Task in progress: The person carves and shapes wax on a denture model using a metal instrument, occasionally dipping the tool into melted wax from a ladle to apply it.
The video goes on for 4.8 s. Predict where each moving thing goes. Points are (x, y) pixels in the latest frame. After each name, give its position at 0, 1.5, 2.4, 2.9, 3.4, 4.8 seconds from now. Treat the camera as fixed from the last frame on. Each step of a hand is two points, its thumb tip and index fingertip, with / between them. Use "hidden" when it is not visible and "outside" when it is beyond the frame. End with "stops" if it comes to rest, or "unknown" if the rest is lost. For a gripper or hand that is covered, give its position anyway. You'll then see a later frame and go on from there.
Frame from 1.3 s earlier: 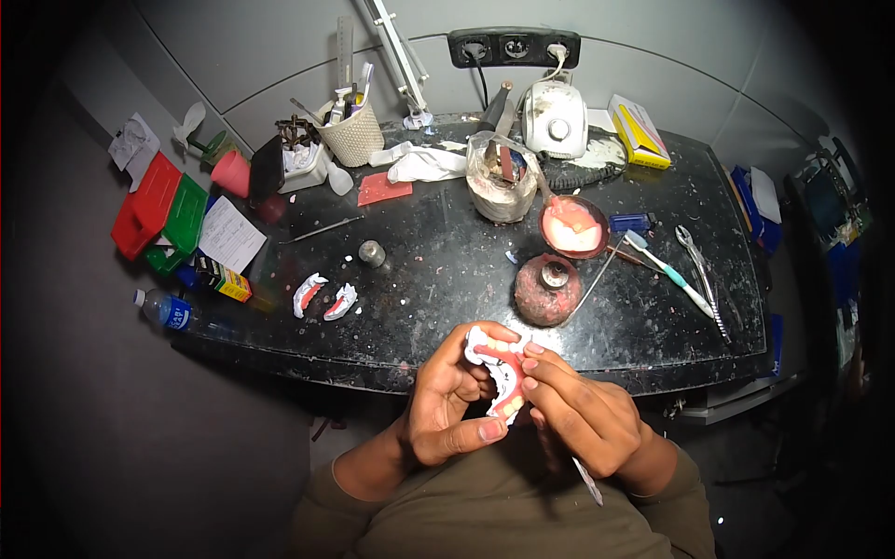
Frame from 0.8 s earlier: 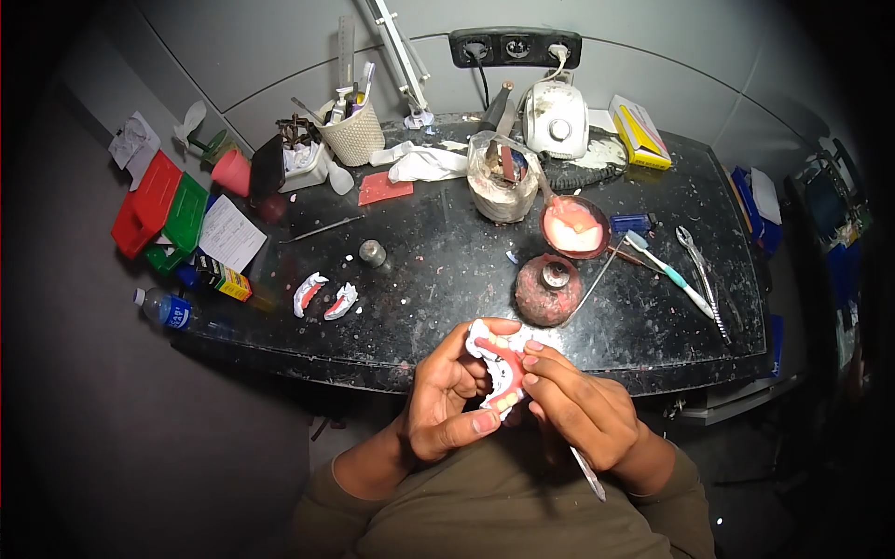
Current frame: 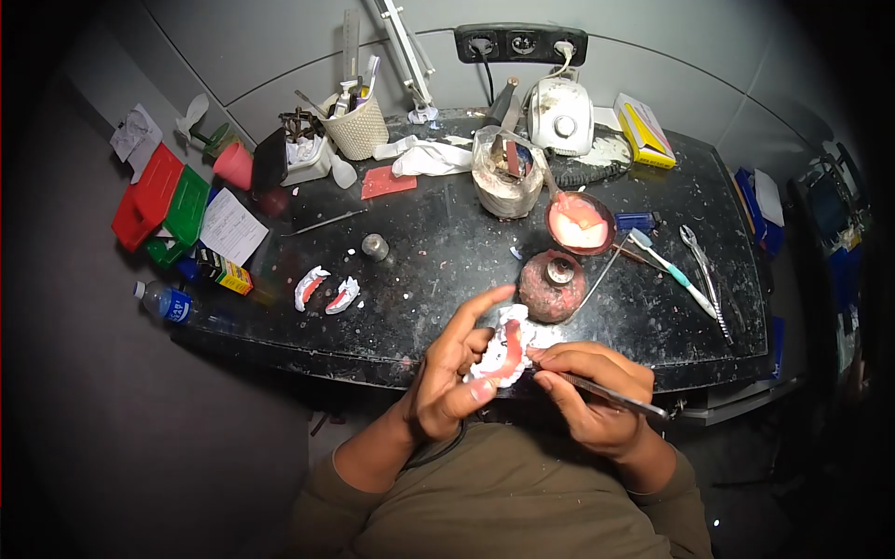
white denture model with pink wax and teeth: (509, 352) (496, 359) (496, 357) (495, 356) (494, 338) (522, 367)
metal wax carving tool: (601, 391) (593, 373) (589, 369) (589, 370) (659, 338) (601, 464)
left hand: (490, 381)/(507, 305) (484, 387)/(501, 327) (466, 364)/(501, 325) (466, 362)/(502, 325) (444, 347)/(499, 295) (514, 444)/(492, 322)
right hand: (547, 371)/(547, 358) (537, 369)/(532, 364) (535, 366)/(530, 362) (534, 367)/(528, 364) (614, 343)/(611, 340) (538, 401)/(546, 379)

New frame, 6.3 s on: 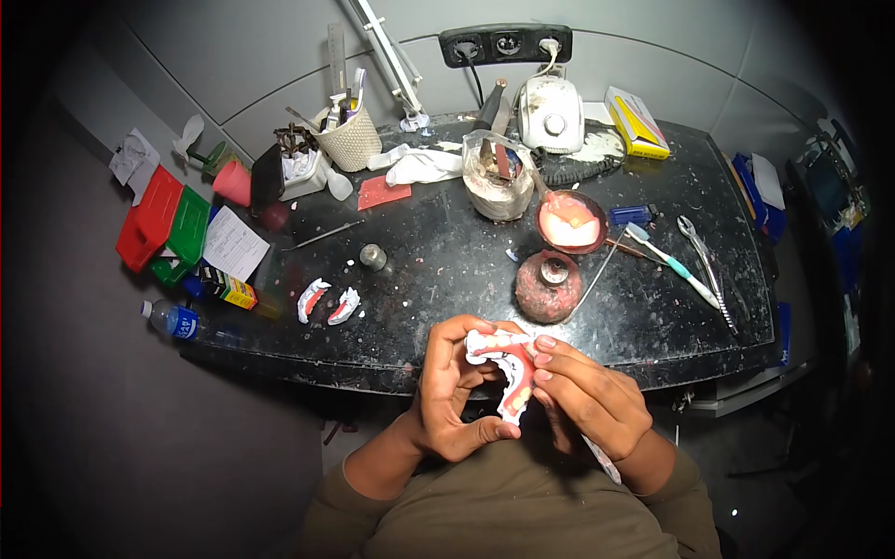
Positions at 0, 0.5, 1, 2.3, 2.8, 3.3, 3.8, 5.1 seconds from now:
white denture model with pink wax and teeth: (519, 368) (521, 365) (521, 362) (488, 367) (485, 369) (484, 369) (479, 379) (518, 367)
metal wax carving tool: (597, 454) (599, 452) (605, 439) (591, 372) (586, 377) (591, 368) (607, 400) (642, 409)
left hand: (515, 442)/(484, 320) (516, 434)/(487, 320) (511, 430)/(486, 316) (451, 381)/(500, 327) (444, 375)/(498, 327) (430, 355)/(499, 324) (399, 317)/(512, 348) (516, 434)/(479, 321)
right hand: (536, 387)/(542, 371) (546, 382)/(549, 369) (558, 374)/(561, 362) (542, 374)/(531, 367) (538, 380)/(528, 374) (541, 378)/(532, 371) (543, 404)/(549, 372) (576, 376)/(581, 349)

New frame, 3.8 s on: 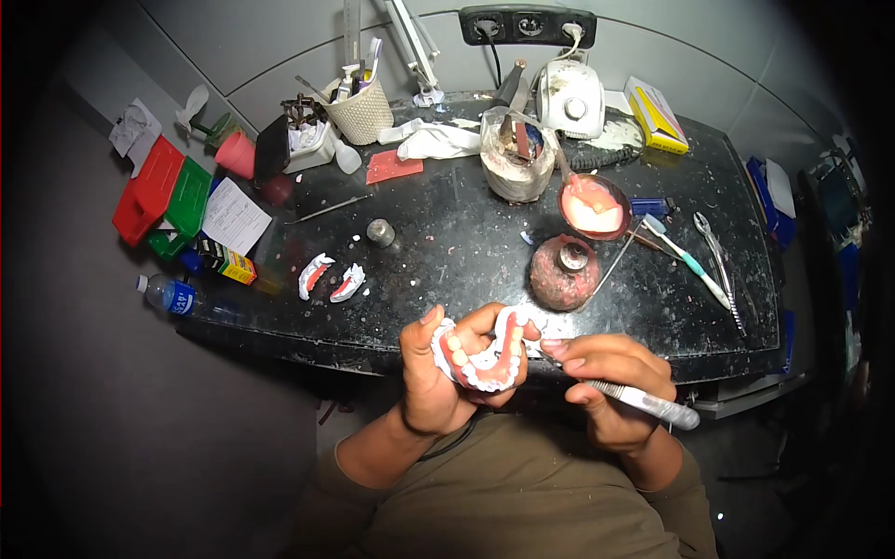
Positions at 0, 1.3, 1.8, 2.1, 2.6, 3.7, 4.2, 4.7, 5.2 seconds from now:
white denture model with pink wax and teeth: (492, 366) (536, 356) (535, 358) (535, 358) (535, 356) (535, 355) (536, 352) (536, 347) (515, 354)
metal wax carving tool: (626, 395) (661, 407) (613, 462) (613, 461) (605, 461) (604, 452) (604, 450) (598, 443) (628, 354)
left hand: (410, 297)/(528, 335) (530, 427)/(496, 305) (533, 443)/(503, 321) (534, 444)/(503, 321) (537, 441)/(501, 319) (539, 430)/(503, 313) (541, 421)/(502, 306) (544, 415)/(504, 307) (488, 381)/(511, 305)
right hand: (560, 397)/(569, 363) (596, 369)/(604, 341) (535, 423)/(554, 367) (535, 420)/(554, 367) (533, 405)/(550, 361) (543, 378)/(556, 356) (551, 371)/(559, 354) (547, 363)/(560, 349) (574, 345)/(572, 331)

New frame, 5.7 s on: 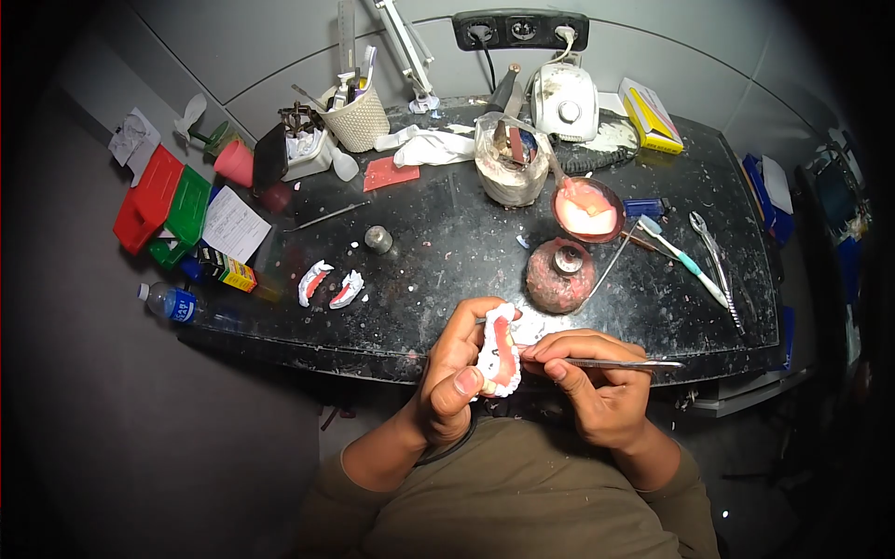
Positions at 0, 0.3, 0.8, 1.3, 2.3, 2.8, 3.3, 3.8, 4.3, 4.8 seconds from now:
white denture model with pink wax and teeth: (502, 354) (501, 354) (502, 354) (499, 359) (490, 367) (490, 368) (533, 353) (534, 363) (535, 360) (533, 354)
metal wax carving tool: (604, 363) (605, 367) (605, 364) (617, 347) (604, 405) (611, 398) (649, 409) (627, 444) (625, 435) (638, 409)
left hand: (475, 371)/(509, 309) (472, 371)/(507, 311) (471, 365)/(509, 313) (447, 337)/(517, 312) (413, 303)/(522, 333) (411, 302)/(521, 333) (528, 424)/(482, 311) (549, 447)/(493, 348) (550, 437)/(499, 353) (535, 434)/(486, 330)
right hand: (550, 362)/(542, 357) (547, 368)/(542, 363) (547, 367)/(540, 365) (564, 359)/(556, 352) (539, 390)/(542, 370) (547, 381)/(552, 364) (594, 372)/(598, 344) (547, 395)/(564, 370) (551, 393)/(564, 370) (568, 388)/(581, 363)

